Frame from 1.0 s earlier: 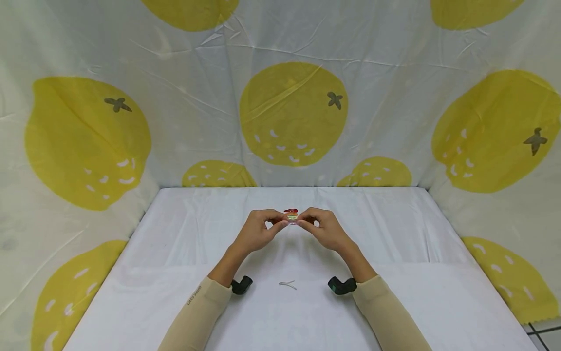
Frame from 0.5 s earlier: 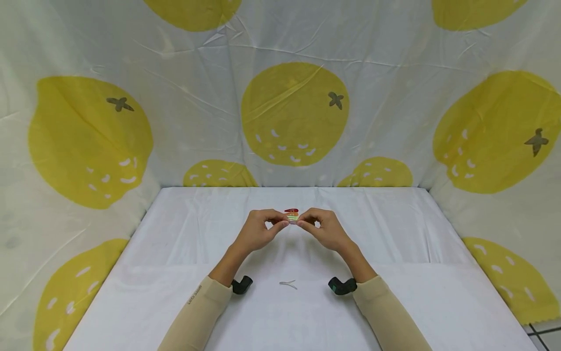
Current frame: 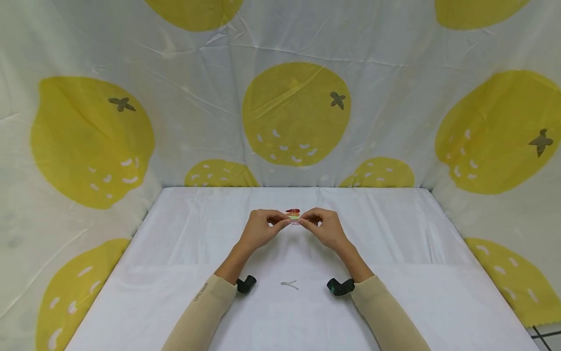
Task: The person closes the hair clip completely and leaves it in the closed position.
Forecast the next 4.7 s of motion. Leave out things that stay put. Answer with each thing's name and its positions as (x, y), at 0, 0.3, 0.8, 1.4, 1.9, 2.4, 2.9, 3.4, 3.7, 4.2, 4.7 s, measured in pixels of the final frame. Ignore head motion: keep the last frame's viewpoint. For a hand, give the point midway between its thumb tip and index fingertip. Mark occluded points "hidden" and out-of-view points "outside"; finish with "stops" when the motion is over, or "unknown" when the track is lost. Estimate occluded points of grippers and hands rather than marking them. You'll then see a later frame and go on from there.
left hand: (284, 222) (284, 224) (282, 228) (282, 227) (281, 227) (280, 228) (278, 232) (273, 237) (270, 239) (270, 246) (273, 262)
right hand: (294, 222) (294, 223) (293, 225) (294, 227) (294, 227) (295, 229) (298, 231) (303, 233) (303, 236) (301, 244) (296, 259)

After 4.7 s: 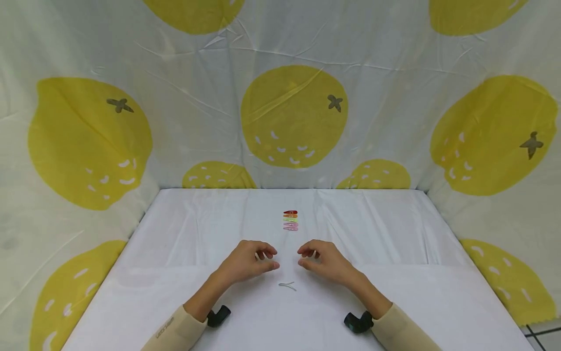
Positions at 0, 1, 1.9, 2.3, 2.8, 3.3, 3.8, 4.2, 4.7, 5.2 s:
pale whitish snap hair clip: (288, 285) (287, 284) (290, 265) (292, 258) (293, 249) (294, 239) (293, 232) (293, 224) stops
left hand: (271, 263) (277, 288) (282, 268) (285, 262) (288, 253) (290, 240) (288, 235) (287, 229) stops
right hand: (293, 259) (284, 290) (287, 270) (290, 259) (289, 250) (292, 243) (293, 236) (292, 226) stops

